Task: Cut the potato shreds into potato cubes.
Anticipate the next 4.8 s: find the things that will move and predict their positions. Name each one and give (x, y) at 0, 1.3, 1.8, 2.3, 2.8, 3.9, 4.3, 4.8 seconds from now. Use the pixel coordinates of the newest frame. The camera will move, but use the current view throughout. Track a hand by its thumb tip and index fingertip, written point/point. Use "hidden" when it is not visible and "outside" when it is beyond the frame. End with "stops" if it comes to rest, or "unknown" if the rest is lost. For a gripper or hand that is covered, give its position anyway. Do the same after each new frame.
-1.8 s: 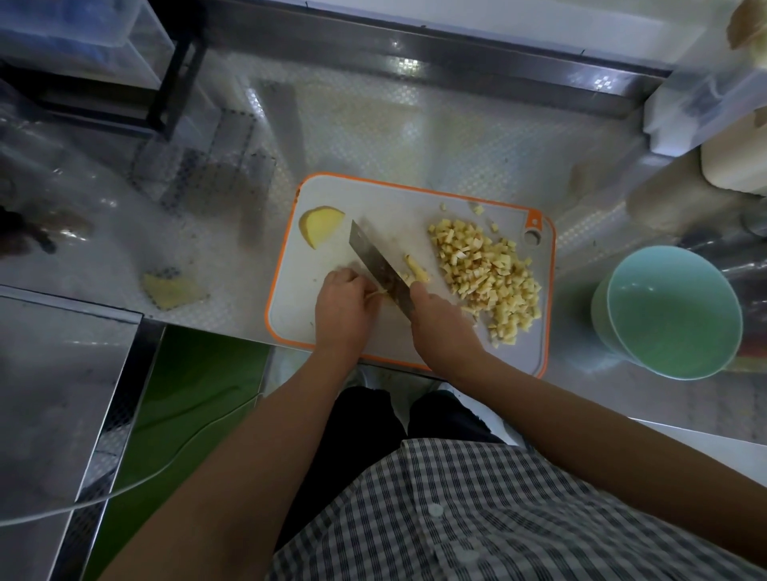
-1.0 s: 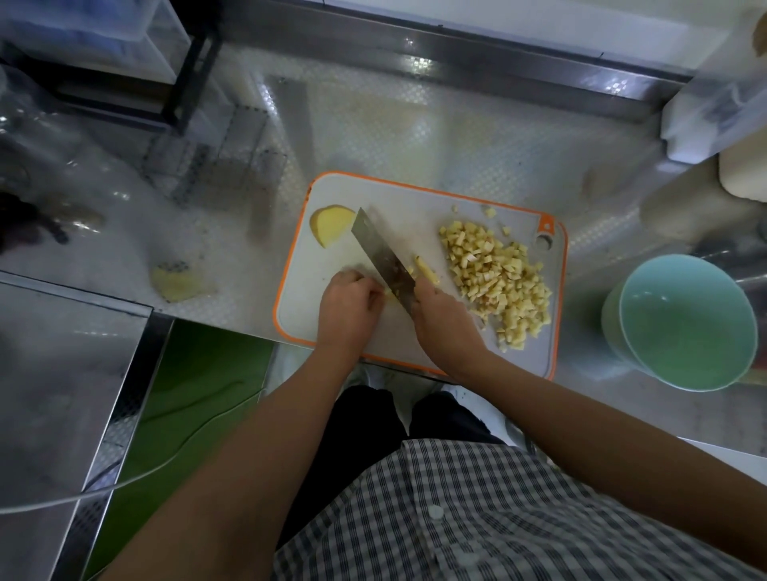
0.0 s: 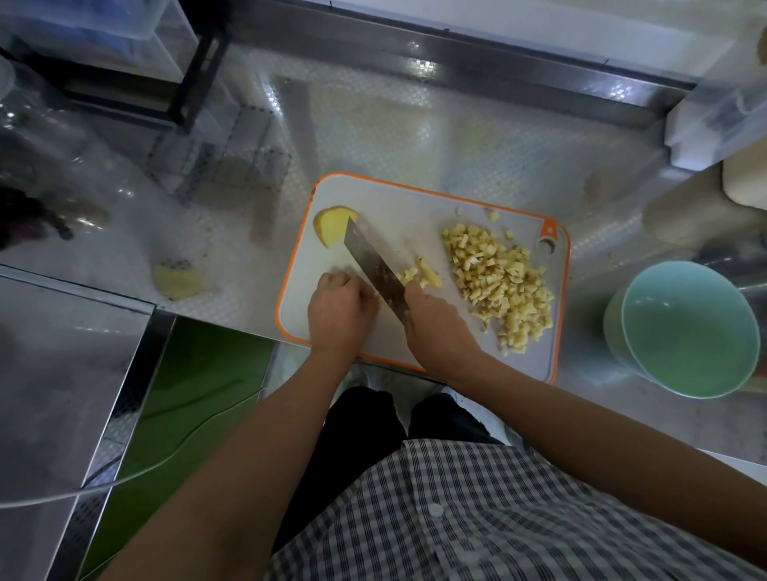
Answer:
cleaver with black handle: (379, 271) (481, 234) (413, 255) (435, 261) (409, 263) (385, 260) (390, 261) (417, 261)
small bunch of potato strips: hidden (434, 276) (370, 236) (378, 268) (399, 284) (382, 289) (381, 290) hidden
left hand: (369, 297)/(365, 295) (425, 275)/(424, 260) (364, 245)/(358, 245) (367, 276)/(366, 277) (386, 295)/(389, 289) (368, 295)/(364, 296) (368, 295)/(371, 291) (390, 290)/(390, 277)
right hand: (411, 307)/(407, 284) (491, 276)/(500, 277) (433, 289)/(438, 291) (452, 295)/(456, 287) (442, 304)/(437, 283) (419, 302)/(416, 295) (420, 307)/(418, 299) (438, 300)/(439, 293)

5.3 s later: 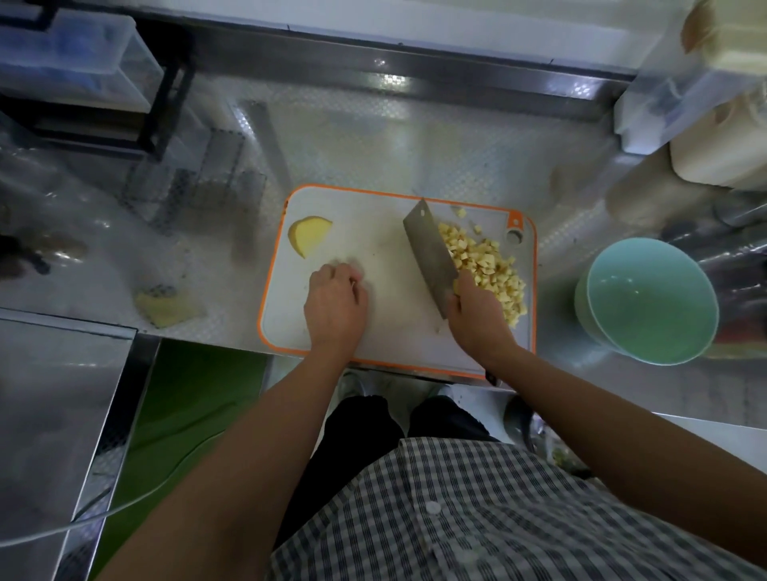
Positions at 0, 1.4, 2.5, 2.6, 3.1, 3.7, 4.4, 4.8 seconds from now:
cleaver with black handle: (434, 258) (421, 232) (419, 262) (415, 259) (417, 265) (405, 260) (411, 262) (404, 260)
wedge-shaped potato slice: (308, 234) hidden hidden hidden hidden hidden (383, 282) (382, 284)
left hand: (352, 283)/(353, 279) (420, 233)/(419, 268) (398, 257)/(411, 277) (397, 256)/(410, 275) (391, 258)/(400, 277) (376, 253)/(391, 269) (375, 300)/(370, 268) (378, 298)/(374, 261)
right hand: (453, 292)/(458, 284) (455, 292)/(461, 276) (451, 270)/(435, 244) (445, 272)/(429, 244) (453, 276)/(443, 250) (470, 279)/(470, 251) (438, 305)/(448, 315) (426, 294)/(437, 299)

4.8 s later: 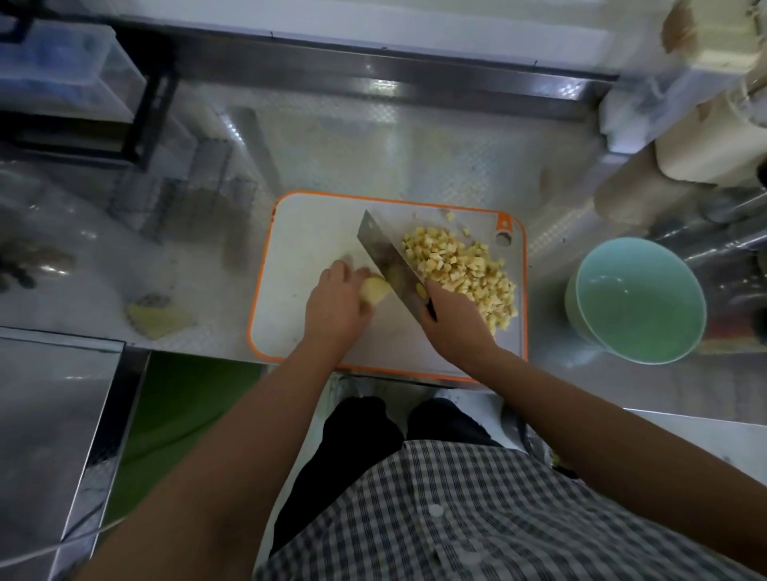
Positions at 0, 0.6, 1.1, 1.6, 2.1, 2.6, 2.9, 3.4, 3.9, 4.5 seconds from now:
cleaver with black handle: (393, 266) (374, 281) (363, 288) (354, 274) (355, 270) (349, 270) (346, 286) (344, 278) (344, 274) (338, 291)
wedge-shaped potato slice: (373, 290) (356, 306) (359, 303) (357, 303) (355, 305) (353, 308) (352, 312) stops
left hand: (369, 305)/(364, 267) (368, 327)/(343, 299) (364, 320)/(343, 308) (355, 329)/(342, 313) (349, 322)/(341, 306) (348, 329)/(340, 317) (348, 328)/(338, 316) (348, 325)/(337, 316) (342, 328)/(337, 324) (338, 328)/(336, 327)
right hand: (416, 300)/(428, 304) (401, 317)/(410, 313) (400, 317)/(400, 306) (385, 308)/(390, 300) (383, 307)/(388, 299) (377, 308)/(381, 295) (379, 316)/(381, 300) (377, 309)/(380, 297) (373, 309)/(379, 296) (372, 320)/(377, 310)

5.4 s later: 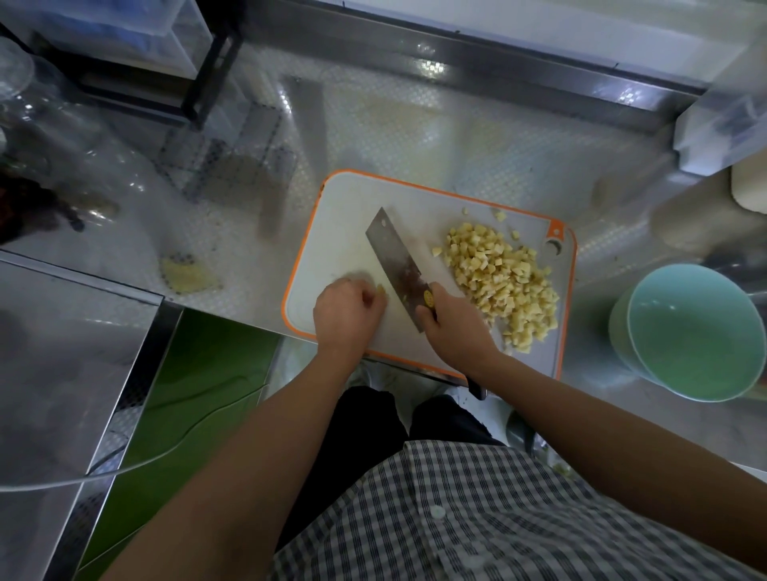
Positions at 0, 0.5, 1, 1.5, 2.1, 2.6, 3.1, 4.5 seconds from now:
cleaver with black handle: (399, 265) (390, 270) (379, 262) (437, 239) (413, 255) (399, 266) (393, 269) (382, 270)
wedge-shaped potato slice: (381, 294) (387, 304) (391, 299) (412, 294) (397, 291) (395, 294) (389, 296) (383, 298)
left hand: (382, 287)/(368, 310) (386, 290)/(384, 304) (388, 293)/(384, 301) (388, 297)/(405, 274) (396, 301)/(381, 289) (394, 303)/(381, 292) (398, 314)/(379, 289) (377, 309)/(368, 310)
right hand: (421, 302)/(428, 294) (416, 306)/(422, 302) (404, 299)/(413, 293) (455, 277)/(461, 277) (440, 295)/(446, 291) (431, 303)/(434, 293) (424, 306)/(429, 299) (410, 310)/(415, 303)

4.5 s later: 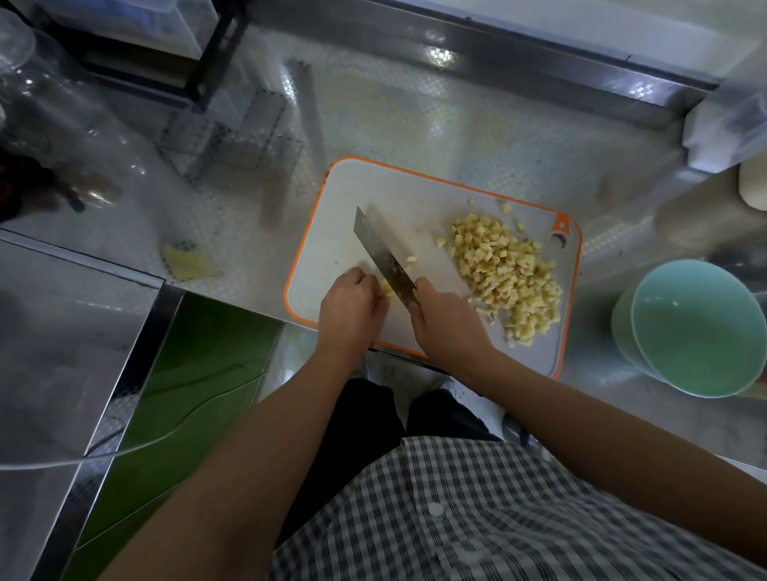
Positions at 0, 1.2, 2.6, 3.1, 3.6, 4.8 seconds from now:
cleaver with black handle: (386, 259) (369, 267) (505, 220) (527, 222) stops
left hand: (380, 298)/(371, 299) (373, 297)/(371, 303) (407, 265)/(413, 261) (441, 275)/(437, 264) (435, 273)/(450, 255) (444, 258)/(440, 255)
right hand: (413, 299)/(418, 293) (404, 300)/(407, 288) (504, 265)/(507, 271) (527, 263)/(526, 268) stops

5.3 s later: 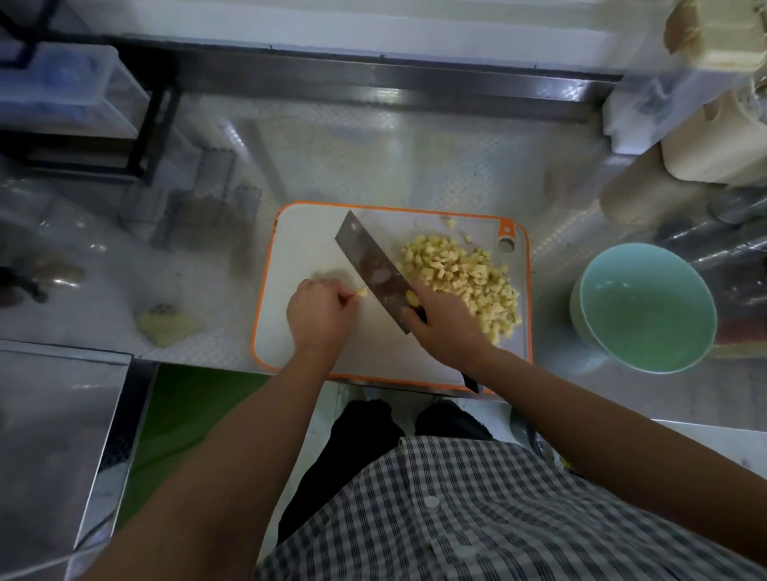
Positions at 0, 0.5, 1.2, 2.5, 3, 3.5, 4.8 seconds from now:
cleaver with black handle: (378, 273) (371, 274) (350, 284) (462, 247) (379, 292) (377, 271) (395, 293)
left hand: (355, 292)/(352, 295) (354, 301)/(347, 307) (349, 304)/(348, 305) (431, 332)/(432, 331) (366, 312)/(367, 311) (375, 301)/(372, 311) (424, 291)/(410, 278)
right hand: (404, 303)/(405, 293) (400, 304)/(403, 297) (382, 317)/(384, 309) (481, 298)/(494, 307) (417, 328)/(420, 326) (420, 311)/(418, 299) (451, 309)/(441, 298)

